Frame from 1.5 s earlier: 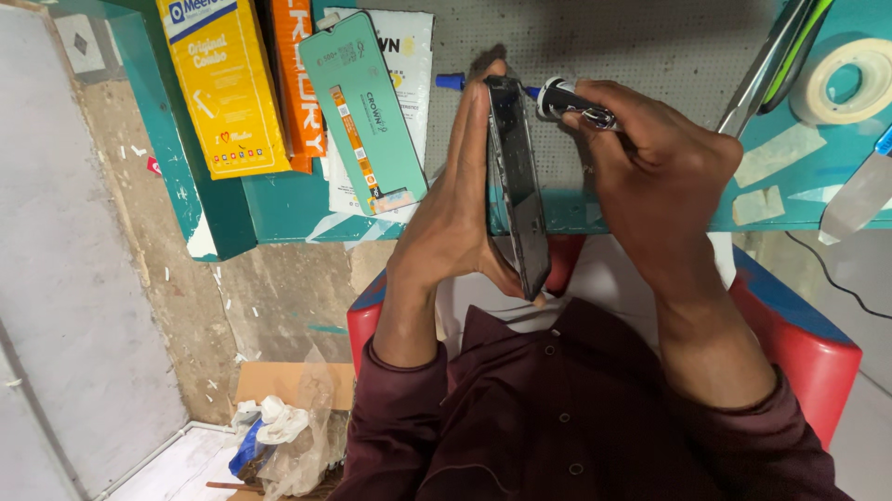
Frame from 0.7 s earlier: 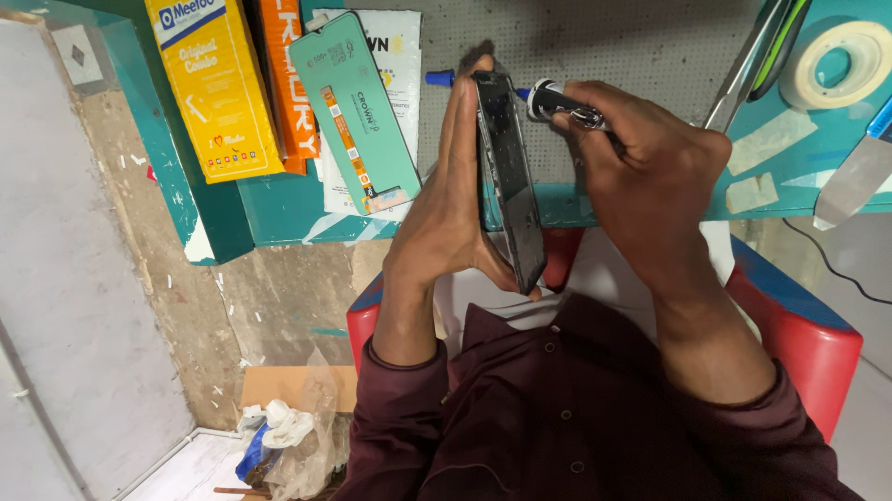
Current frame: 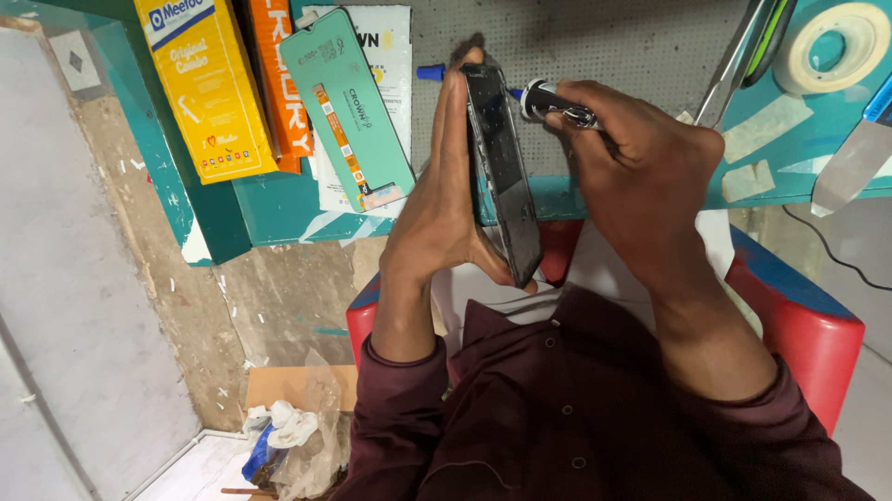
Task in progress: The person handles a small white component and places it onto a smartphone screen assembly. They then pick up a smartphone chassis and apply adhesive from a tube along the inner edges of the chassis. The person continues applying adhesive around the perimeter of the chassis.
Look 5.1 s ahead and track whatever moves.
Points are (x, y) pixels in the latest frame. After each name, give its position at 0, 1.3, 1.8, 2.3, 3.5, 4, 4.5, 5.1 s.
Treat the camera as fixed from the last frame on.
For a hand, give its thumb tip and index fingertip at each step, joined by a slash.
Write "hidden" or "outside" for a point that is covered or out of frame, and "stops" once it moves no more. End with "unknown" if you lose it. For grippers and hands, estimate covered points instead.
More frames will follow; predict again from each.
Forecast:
black adhesive tube with blue nozzle: (556, 106) (562, 119) (566, 134) (567, 153) (580, 207) (583, 221) (590, 238) (594, 253)
left hand: (532, 297)/(448, 85) (532, 296)/(451, 81) (533, 293)/(457, 86) (536, 300)/(454, 86) (532, 293)/(457, 86) (526, 289)/(457, 88) (527, 274)/(460, 88) (532, 281)/(460, 95)
right hand: (556, 108)/(563, 84) (576, 124)/(575, 105) (572, 135)/(578, 111) (574, 156)/(581, 130) (587, 205)/(595, 185) (581, 226)/(599, 206) (599, 241)/(603, 225) (602, 257)/(609, 237)

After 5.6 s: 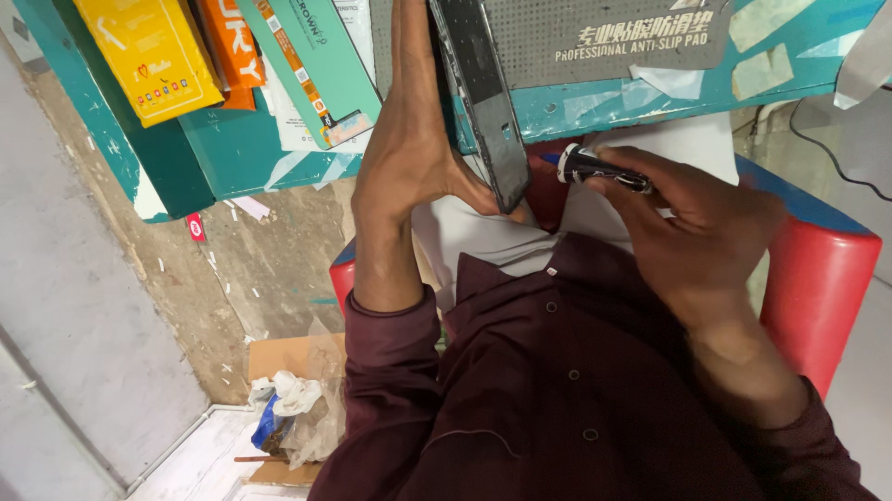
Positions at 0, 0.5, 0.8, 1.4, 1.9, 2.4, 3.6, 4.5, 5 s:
black adhesive tube with blue nozzle: (599, 168) (587, 167) (586, 168) (584, 169) (586, 170) (585, 172) (586, 179) (592, 188) (620, 183)
right hand: (602, 182)/(618, 147) (586, 179)/(607, 148) (582, 177)/(603, 145) (579, 177)/(601, 143) (586, 185)/(608, 155) (585, 186)/(607, 155) (593, 194)/(606, 158) (596, 199)/(607, 165) (636, 196)/(641, 166)

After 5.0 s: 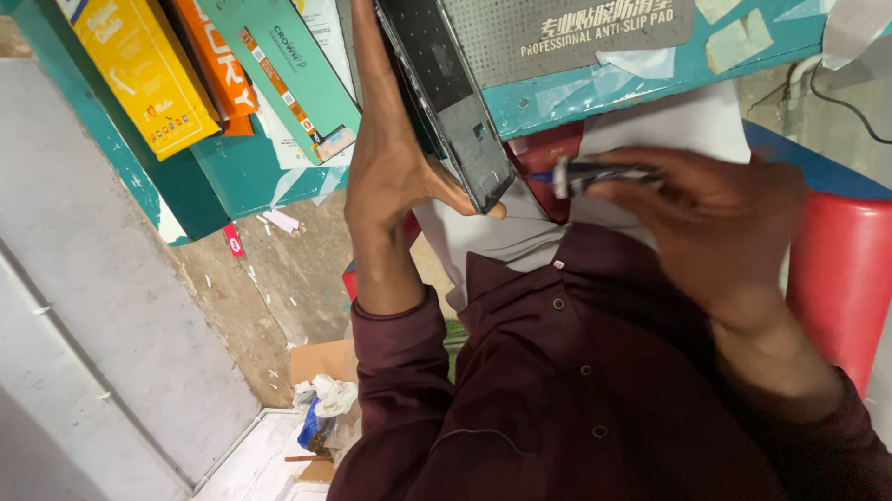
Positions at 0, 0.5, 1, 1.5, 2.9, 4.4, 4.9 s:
black and silver smartphone chassis: (442, 95) (407, 134) (361, 190) (328, 219) (336, 11) (337, 25) (338, 26)
black adhesive tube with blue nozzle: (599, 175) (621, 241) (586, 227) (560, 187) outside outside outside
left hand: (503, 225)/outside (513, 162)/(237, 158) (431, 307)/(202, 248) (235, 359)/(143, 156) (428, 88)/(305, 38) (431, 99)/(323, 63) (435, 94)/(325, 63)
right hand: (617, 187)/(618, 156) (626, 224)/(616, 214) (596, 239)/(584, 201) (576, 186)/(561, 157) outside outside outside

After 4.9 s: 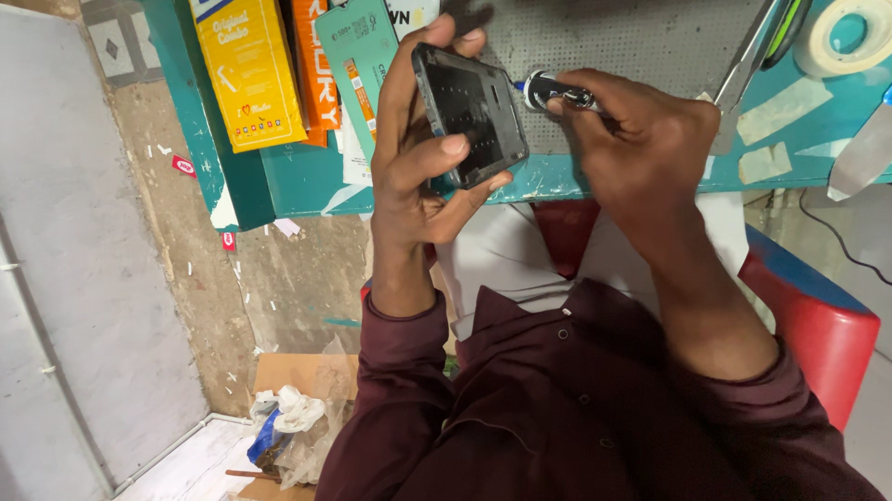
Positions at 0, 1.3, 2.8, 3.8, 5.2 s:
black adhesive tube with blue nozzle: (557, 93) (561, 104) (564, 118) (570, 138) (581, 153)
right hand: (560, 92)/(565, 75) (578, 104)/(567, 87) (572, 116)/(569, 103) (585, 138)/(581, 122) (586, 151)/(592, 136)

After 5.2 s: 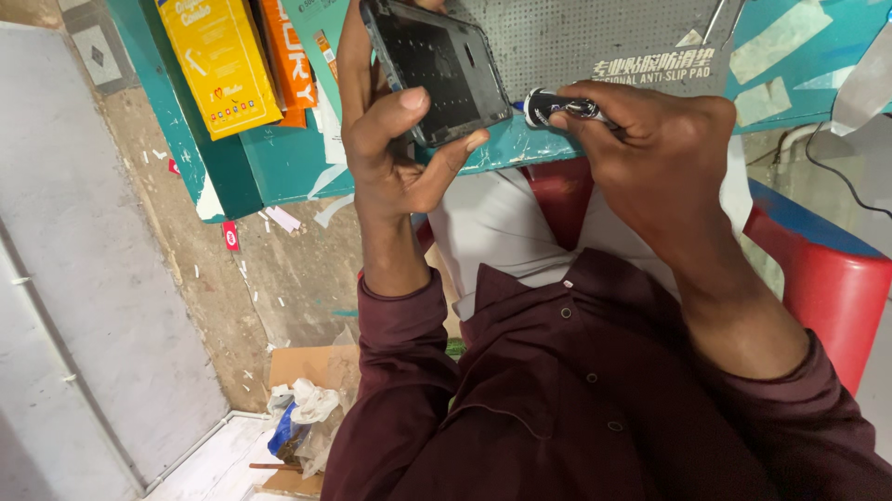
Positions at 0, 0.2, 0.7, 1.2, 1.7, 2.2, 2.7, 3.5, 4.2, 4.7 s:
black and silver smartphone chassis: (438, 70) (438, 70) (439, 71) (438, 75) (428, 139) (506, 180) (531, 210) (508, 156) (505, 89) (511, 88)
black adhesive tube with blue nozzle: (559, 109) (560, 109) (561, 111) (562, 119) (614, 175) (575, 185) (601, 207) (571, 130) outside outside
left hand: (490, 125)/(423, 94) (491, 126)/(420, 94) (488, 128)/(421, 94) (491, 129)/(417, 97) (317, 231)/(318, 158) (443, 312)/(434, 284) (528, 366)/(378, 199) (540, 294)/(390, 54) (552, 198)/outside (557, 163)/(444, 3)
right hand: (565, 106)/(568, 89) (561, 103)/(566, 90) (559, 108)/(569, 92) (563, 118)/(570, 102) (614, 183)/(608, 150) (597, 186)/(578, 167) (610, 209)/(600, 179) (585, 120)/(565, 113) outside outside

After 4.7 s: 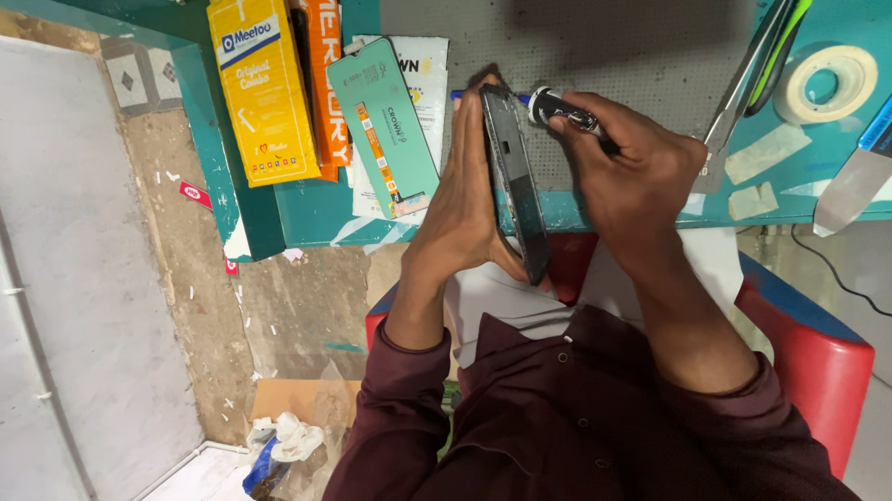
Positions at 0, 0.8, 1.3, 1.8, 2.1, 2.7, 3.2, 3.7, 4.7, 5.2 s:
black adhesive tube with blue nozzle: (563, 113) (558, 111) (555, 114) (557, 116) (555, 115) (555, 120) (557, 124) (561, 133) (567, 152) (571, 165)
left hand: (551, 246)/(464, 112) (539, 224)/(467, 112) (549, 267)/(465, 108) (546, 266)/(466, 107) (542, 271)/(466, 110) (545, 269)/(468, 105) (548, 261)/(469, 108) (549, 283)/(468, 108) stops
right hand: (556, 115)/(566, 87) (555, 113)/(564, 87) (553, 115)/(557, 93) (555, 115)/(562, 95) (556, 116)/(559, 97) (550, 116)/(555, 99) (556, 123)/(563, 109) (556, 126)/(562, 114) (565, 151)/(572, 138) (568, 162)/(575, 149)

